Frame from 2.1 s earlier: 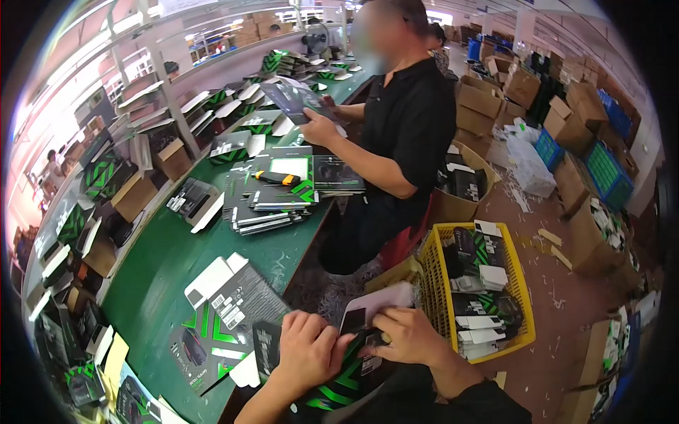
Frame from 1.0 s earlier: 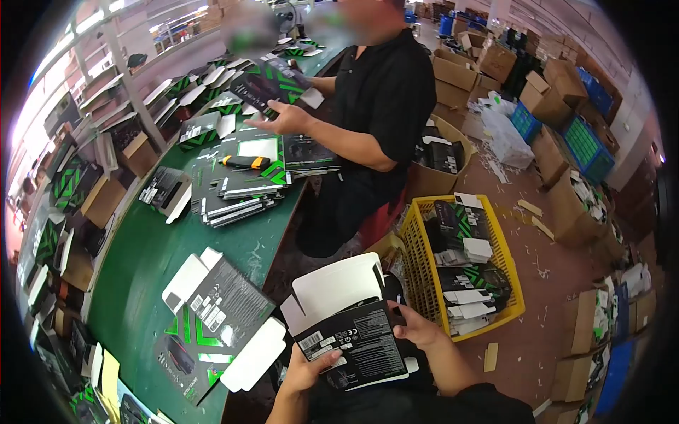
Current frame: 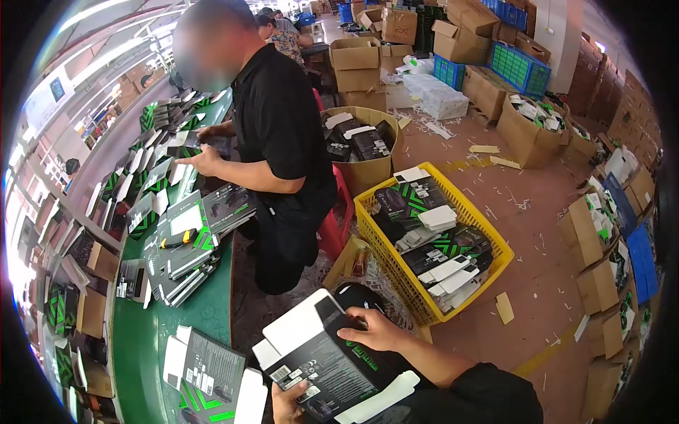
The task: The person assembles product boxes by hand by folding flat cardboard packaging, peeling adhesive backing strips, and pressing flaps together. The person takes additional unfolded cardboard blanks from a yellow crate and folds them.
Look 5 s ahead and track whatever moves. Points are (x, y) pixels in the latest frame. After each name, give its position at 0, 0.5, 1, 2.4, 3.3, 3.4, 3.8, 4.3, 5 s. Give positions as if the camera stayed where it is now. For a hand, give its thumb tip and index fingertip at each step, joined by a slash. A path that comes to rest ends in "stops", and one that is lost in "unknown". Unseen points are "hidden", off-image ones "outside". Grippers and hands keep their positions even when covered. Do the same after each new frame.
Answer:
black and green mouse box: (331, 366) (348, 370) (364, 374) (365, 380) (370, 383) (373, 382) (379, 385) (379, 374) (120, 319)
small yellow hand tool: hidden hidden hidden hidden hidden hidden (380, 347) (385, 337) (350, 364)
left hand: (305, 383)/(292, 365) (317, 370)/(297, 353) (312, 358)/(294, 347) (325, 367)/(322, 365) (332, 372)/(329, 370) (332, 371)/(330, 368) (335, 373)/(330, 372) (347, 394)/(306, 375) (170, 390)/(146, 390)
right hand: (338, 332)/(342, 326) (346, 344)/(345, 331) (348, 332)/(354, 321) (353, 338)/(346, 344) (362, 351)/(355, 351) (362, 351)/(356, 349) (358, 360)/(355, 354) (367, 344)/(357, 335) (337, 349)/(329, 359)

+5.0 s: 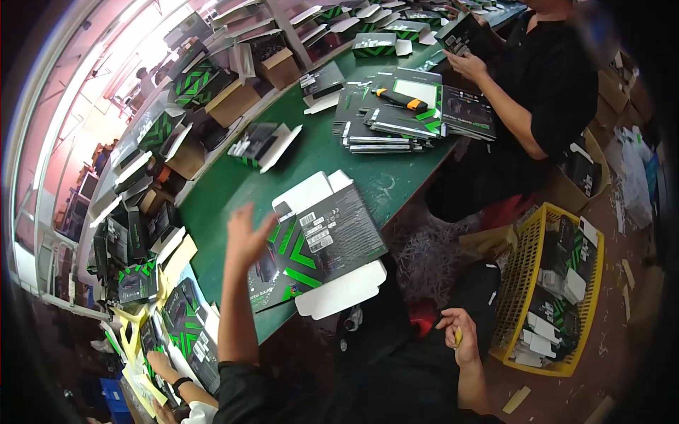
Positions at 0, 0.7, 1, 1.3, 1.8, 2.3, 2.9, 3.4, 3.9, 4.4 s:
black and green mouse box: (316, 244) (311, 247) (311, 250) (368, 308) (374, 298) (316, 230) (368, 261) (342, 226) (346, 231) (356, 231)
small yellow hand tool: (457, 335) hidden hidden hidden hidden hidden (536, 176) (541, 227) (521, 190) (522, 196)
left hand: (276, 219)/(245, 201) (304, 253)/(273, 231) (293, 246)/(269, 222) (368, 305)/(369, 273) (404, 295)/(395, 280) (375, 221)/(377, 235) (432, 256)/(426, 269) (417, 250)/(411, 253) (420, 267)/(415, 268) (422, 271)/(418, 273)
right hand: (465, 315)/(447, 315) (456, 301)/(440, 317) (462, 302)/(463, 304) (437, 305)/(432, 303) (437, 298)/(437, 300) (478, 186)/(492, 187) (493, 161)/(524, 158) (511, 210)/(535, 211) (489, 174)/(509, 172) (494, 177)/(514, 175)

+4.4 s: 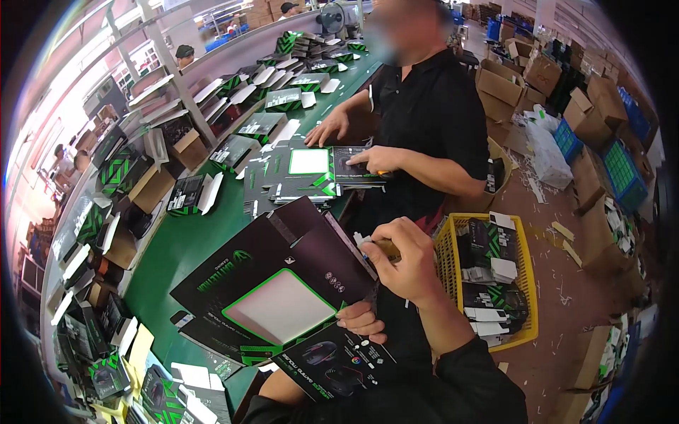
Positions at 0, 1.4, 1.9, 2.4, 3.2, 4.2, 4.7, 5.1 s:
black and green mouse box: (281, 300) (334, 302) (301, 308) (331, 289) (300, 339) (264, 351) (311, 363) (305, 363)
small yellow hand tool: (387, 250) (443, 257) hidden hidden hidden hidden hidden (331, 340)
left hand: (336, 315)/(335, 316) (295, 279)/(286, 287) (312, 291)/(278, 272) (319, 315)/(294, 276) (279, 359)/(279, 342) (255, 368)/(231, 342) (285, 369)/(287, 363) (296, 375)/(287, 367)
right hand: (364, 243)/(378, 239) (428, 256)/(443, 233) (344, 304)/(367, 288) (391, 261)/(401, 243) (328, 341)/(350, 292) (294, 354)/(286, 312) (325, 349)/(325, 330) (323, 360)/(322, 338)

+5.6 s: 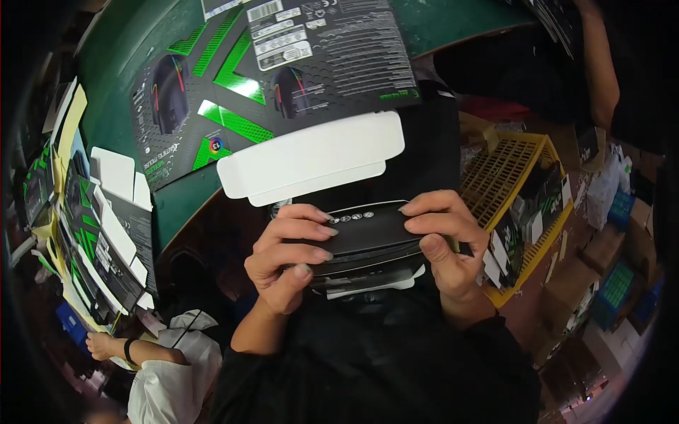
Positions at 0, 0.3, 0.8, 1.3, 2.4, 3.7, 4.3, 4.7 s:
black and green mouse box: (366, 246) (380, 246) (395, 246) (390, 246) outside hidden hidden hidden
black and green mouse box: (271, 85) (271, 85) (271, 85) (271, 85) (271, 85) (288, 87) (409, 215) (395, 224)
small yellow hand tool: (454, 244) hidden hidden hidden (458, 222) (404, 235) hidden hidden
left hand: (308, 273)/(325, 254) (346, 277)/(332, 250) (368, 269)/(356, 257) (373, 269)/(342, 263) unknown
right hand: (416, 244)/(410, 224) (443, 248)/(420, 233) (461, 267)/(430, 242) (416, 266)/(429, 240) (473, 182)/(470, 185) (403, 210)/(396, 209) (566, 286)/(584, 288) (541, 272)/(551, 282)

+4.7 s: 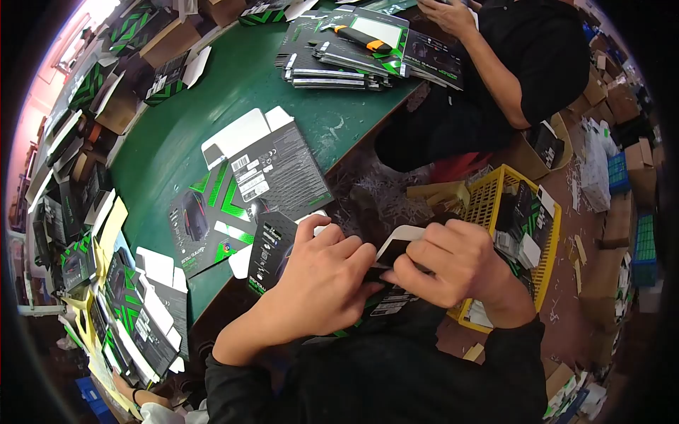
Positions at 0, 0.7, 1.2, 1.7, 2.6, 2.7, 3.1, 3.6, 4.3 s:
black and green mouse box: (345, 281) (194, 174) (307, 256) (312, 271) (298, 255) (300, 256) (312, 261) (169, 232) (346, 351)
small yellow hand tool: hidden hidden (488, 191) (475, 203) (457, 220) (455, 222) hidden hidden hidden
white adhesive backing strip: hidden hidden (404, 168) (408, 181) (414, 209) (415, 207) (433, 215) (401, 225) hidden
left hand: (371, 286)/(359, 269) (280, 191)/(289, 201) (373, 273)/(366, 281) (370, 281)/(367, 287) (375, 291)/(366, 297) (377, 292)/(368, 297) (374, 294)/(366, 303) (221, 229)/(226, 249) (358, 355)/(325, 363)
right hand: (411, 264)/(415, 265) (468, 196)/(480, 186) (458, 167)/(474, 168) (410, 233)/(453, 233) (429, 208)/(447, 206) (424, 217)/(449, 211) (425, 243)/(459, 242) (397, 245)/(423, 221) (380, 359)/(406, 336)

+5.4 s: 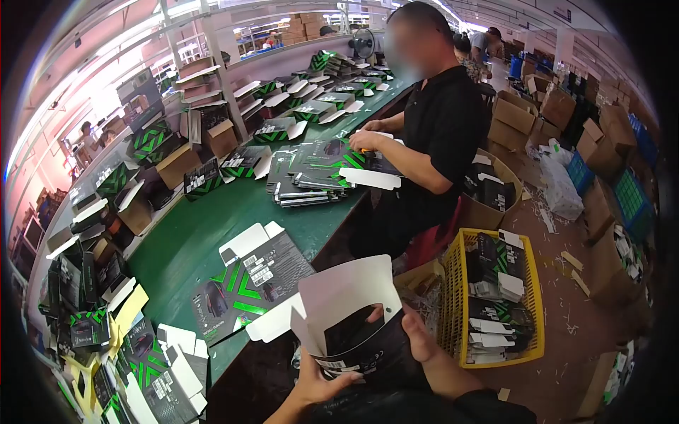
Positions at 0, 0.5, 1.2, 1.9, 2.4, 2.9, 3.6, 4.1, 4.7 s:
black and green mouse box: (350, 329) (346, 338) (357, 335) (361, 328) (383, 316) (395, 311) (397, 323) (396, 328) (391, 325)
left hand: (354, 370)/(322, 324) (333, 365)/(329, 346) (335, 350)/(329, 329) (335, 342)/(337, 322) (360, 329)/(362, 318) (385, 311)/(362, 281) (380, 298)/(378, 293) (378, 300)/(382, 297) (379, 309)/(374, 304)
right hand: (407, 318)/(377, 308) (400, 348)/(377, 318) (402, 362)/(400, 334) (399, 337)/(407, 316) (419, 308)/(419, 308) (419, 305)/(423, 285) (418, 293)/(423, 289) (413, 295)/(414, 295) (415, 294)/(406, 299)

